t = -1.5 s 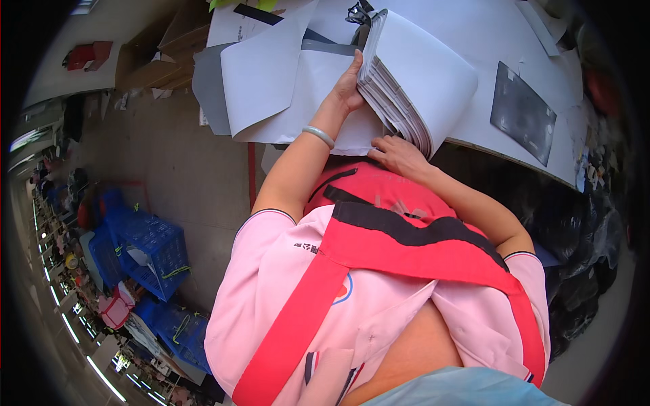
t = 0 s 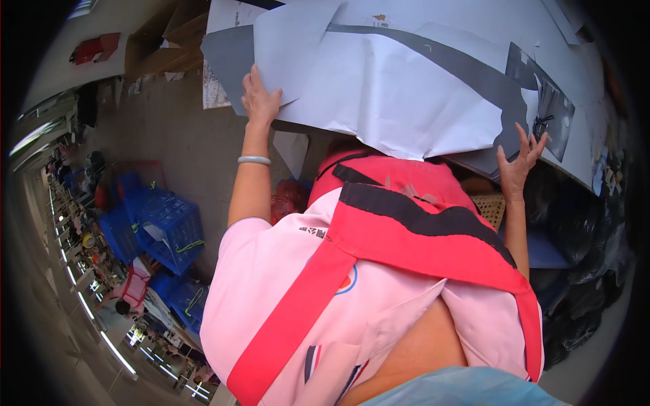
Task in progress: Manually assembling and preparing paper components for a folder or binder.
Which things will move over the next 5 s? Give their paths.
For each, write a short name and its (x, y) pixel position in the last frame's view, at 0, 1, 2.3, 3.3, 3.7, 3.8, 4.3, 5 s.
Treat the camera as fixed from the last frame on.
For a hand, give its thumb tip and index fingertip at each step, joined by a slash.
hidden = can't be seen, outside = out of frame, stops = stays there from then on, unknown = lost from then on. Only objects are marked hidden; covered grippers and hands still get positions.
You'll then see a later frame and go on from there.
stack of gray cut sheets: (437, 54) (369, 106) (392, 103) (377, 138) (383, 140) (427, 44) (418, 42) (348, 132)
long white paper sheet: (391, 86) (475, 36) (475, 32) (404, 85) (407, 85) (406, 94) (390, 88) (375, 78)
large metal bulldog clip: (541, 120) (541, 120) (541, 120) (541, 120) (565, 173) (569, 176) (563, 166) (545, 144)
left hand: (280, 90)/(253, 65) outside outside (273, 93)/(274, 86) (270, 94)/(275, 88) (275, 94)/(278, 89) (269, 96)/(268, 91) (433, 109)/(441, 86)
right hand: (505, 142)/(521, 125) (558, 98)/(557, 91) (537, 84)/(540, 79) (510, 128)/(519, 129) (513, 130)/(510, 119) (516, 141)/(511, 129) (515, 140)/(509, 126) (513, 141)/(509, 150)

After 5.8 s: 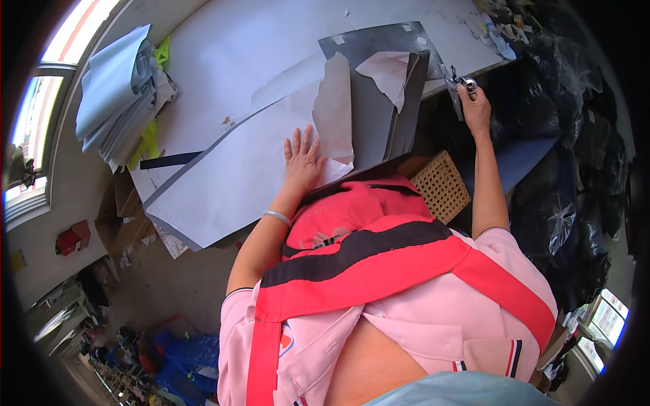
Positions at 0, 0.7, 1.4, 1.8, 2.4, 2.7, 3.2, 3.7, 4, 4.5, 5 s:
long white paper sheet: (264, 157) (264, 157) (264, 157) (267, 161) (279, 111) (270, 119) (282, 110) (280, 127) (295, 129) (310, 121) (310, 121)
large metal bulldog clip: (462, 86) (445, 54) stops
left hand: (323, 157)/(318, 137) (323, 158)/(317, 135) (310, 166)/(300, 147) (214, 220)/(199, 225) (163, 185)/(165, 184) (186, 211)/(188, 209) (177, 182)/(178, 180) (238, 141)/(231, 133) (254, 155)/(239, 141) (240, 160)/(222, 155) (235, 163)/(218, 158)
right hand: (458, 85)/(463, 91) (423, 58)/(429, 53) (337, 131)/(344, 88) (339, 135)/(329, 104) (420, 76)/(421, 69) (416, 81)/(417, 75) (423, 76)/(425, 70) (428, 109)/(433, 101) (456, 117)/(451, 125) (507, 66)/(510, 66) (521, 55)/(523, 46)

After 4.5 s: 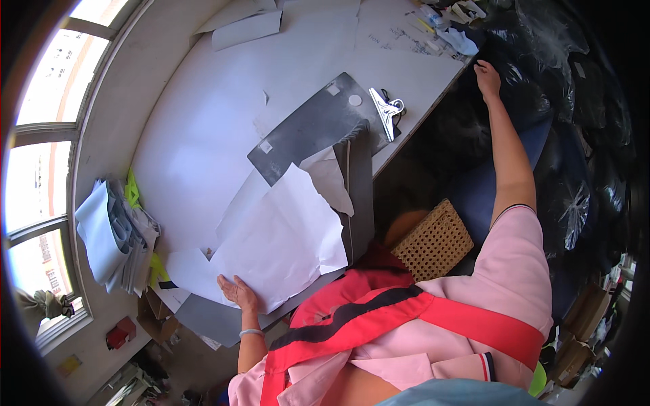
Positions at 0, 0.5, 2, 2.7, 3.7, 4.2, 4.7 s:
long white paper sheet: (274, 244) (274, 244) (249, 253) (250, 249) (228, 292) (232, 271) (235, 255)
dark blue wiping cloth: (475, 37) (475, 30) (225, 294) (219, 308) (225, 313) (228, 315) (253, 311)
left hand: (235, 276)/(219, 275) (231, 281)/(217, 278) (224, 293)/(217, 291) (225, 310)/(218, 308) (224, 300)/(218, 294) (231, 320)/(229, 312) (256, 310)/(259, 305)
right hand: (473, 64)/(477, 60) (485, 34)/(483, 21) (272, 239)/(253, 231) (271, 233)/(252, 226) (259, 305)/(240, 301) (235, 272)/(236, 263) (222, 256)/(224, 245)

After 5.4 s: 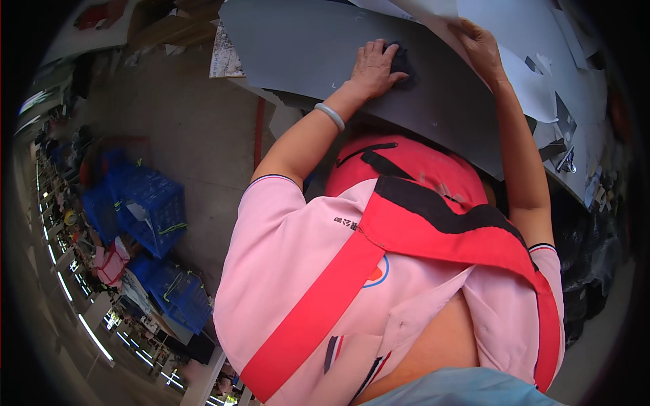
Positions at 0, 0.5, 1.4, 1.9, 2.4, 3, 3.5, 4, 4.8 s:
long white paper sheet: (477, 36) (464, 26) (492, 49) (470, 36) (470, 41) (459, 35) (448, 31) (451, 39) (422, 48)
dark blue wiping cloth: (396, 63) (354, 47) (421, 52) (474, 78) (480, 89) (436, 47) (471, 59) (474, 93) (441, 114)
left hand: (393, 61)/(391, 44) (341, 47)/(349, 38) (446, 65)/(451, 56) (484, 104)/(492, 105) (489, 105)/(493, 100) (431, 60)/(436, 51) (470, 71)/(472, 64) (474, 107)/(480, 106) (462, 122)/(470, 117)
right hand: (453, 27)/(449, 17) (447, 30)/(447, 21) (488, 11)/(488, 10) (478, 16)/(487, 27) (485, 25)/(488, 30) (484, 28)/(487, 33) (480, 29)/(489, 38) (481, 39)/(485, 41) (440, 69)/(440, 66)

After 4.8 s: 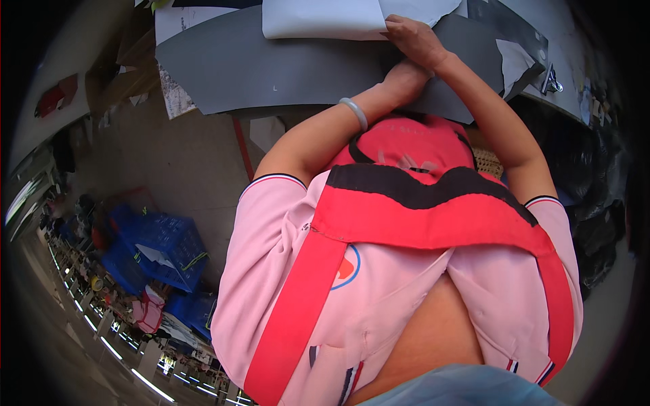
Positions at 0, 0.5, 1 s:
dark blue wiping cloth: (397, 74) (369, 103) (404, 60)
left hand: (425, 76)/(433, 69) (373, 112)/(379, 101) (392, 64)/(390, 52)
right hand: (383, 30)/(383, 27) (377, 67)/(373, 64) (403, 73)/(394, 65)

